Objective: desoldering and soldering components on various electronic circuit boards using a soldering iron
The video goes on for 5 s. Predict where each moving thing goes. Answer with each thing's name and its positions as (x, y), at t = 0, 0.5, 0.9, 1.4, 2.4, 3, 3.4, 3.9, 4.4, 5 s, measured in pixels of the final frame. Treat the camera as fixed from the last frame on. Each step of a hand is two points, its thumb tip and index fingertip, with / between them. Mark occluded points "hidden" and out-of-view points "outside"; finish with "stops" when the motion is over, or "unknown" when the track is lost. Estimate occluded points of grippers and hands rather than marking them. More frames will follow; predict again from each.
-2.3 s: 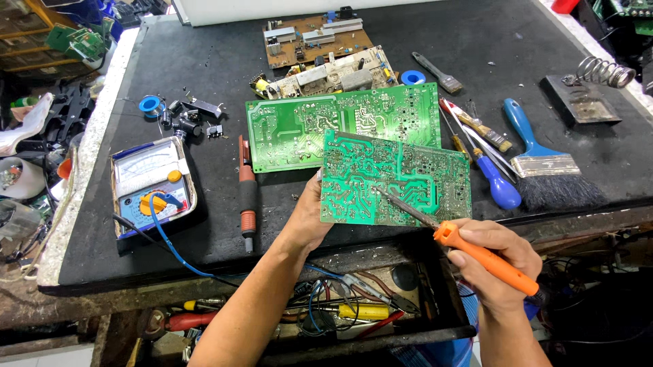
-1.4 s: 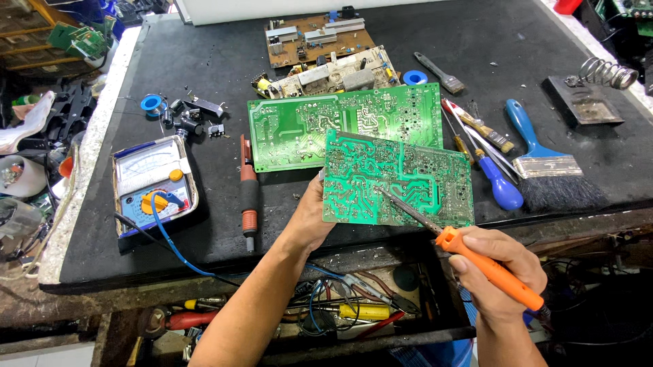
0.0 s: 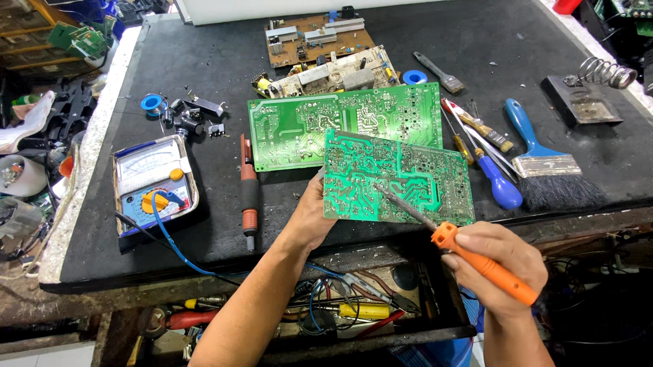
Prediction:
orange-handled soldering iron: (462, 248) (460, 252) (465, 245) (466, 242) (461, 233) (460, 237) stops
left hand: (310, 204)/(322, 197) (309, 204)/(323, 198) (308, 203)/(322, 199) (307, 203)/(323, 199) (345, 183)/(368, 181) (350, 184)/(376, 181) (351, 183)/(377, 178) (351, 186)/(375, 180) (353, 185)/(377, 179) (355, 184)/(379, 177)
right hand: (446, 259)/(462, 242) (443, 262)/(458, 247) (451, 254)/(468, 237) (455, 252)/(470, 232) (458, 245)/(468, 228) (458, 247)/(469, 232) (456, 250)/(467, 234) stops

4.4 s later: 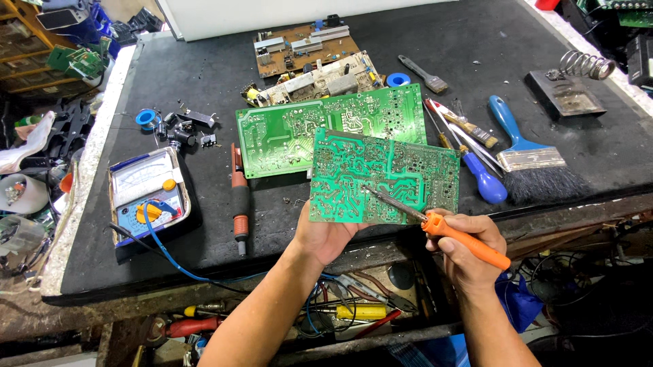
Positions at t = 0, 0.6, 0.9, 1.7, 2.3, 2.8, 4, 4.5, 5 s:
orange-handled soldering iron: (444, 229) (445, 231) (450, 232) (451, 239) (455, 237) (454, 237) (456, 251) (457, 240) (455, 236)
right hand: (441, 242)/(452, 226) (445, 246)/(455, 230) (452, 247)/(462, 230) (454, 251)/(460, 235) (459, 248)/(465, 234) (457, 248)/(463, 233) (445, 263)/(459, 249) (445, 255)/(458, 237) (446, 254)/(457, 231)

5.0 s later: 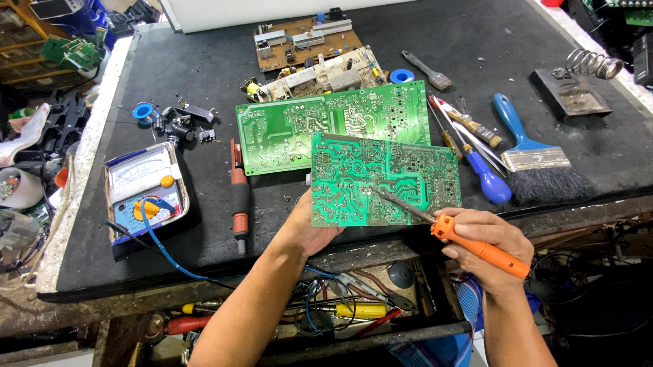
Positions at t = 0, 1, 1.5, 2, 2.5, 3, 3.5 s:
small teal-green circuit board: (385, 182) (385, 182) (386, 181) (385, 181) (385, 180) (375, 174) (367, 181)
orange-handled soldering iron: (457, 236) (455, 241) (457, 239) (454, 237) (455, 238) (440, 212) (427, 203)
left hand: (340, 177)/(360, 172) (342, 177)/(362, 173) (344, 177)/(363, 173) (344, 177)/(364, 173) (345, 177)/(365, 173) (341, 176)/(360, 174) (305, 211)/(320, 193)
right hand: (448, 254)/(460, 231) (442, 258)/(454, 241) (451, 260)/(461, 233) (443, 258)/(456, 234) (445, 258)/(458, 232) (430, 231)/(436, 205) (418, 223)/(418, 196)

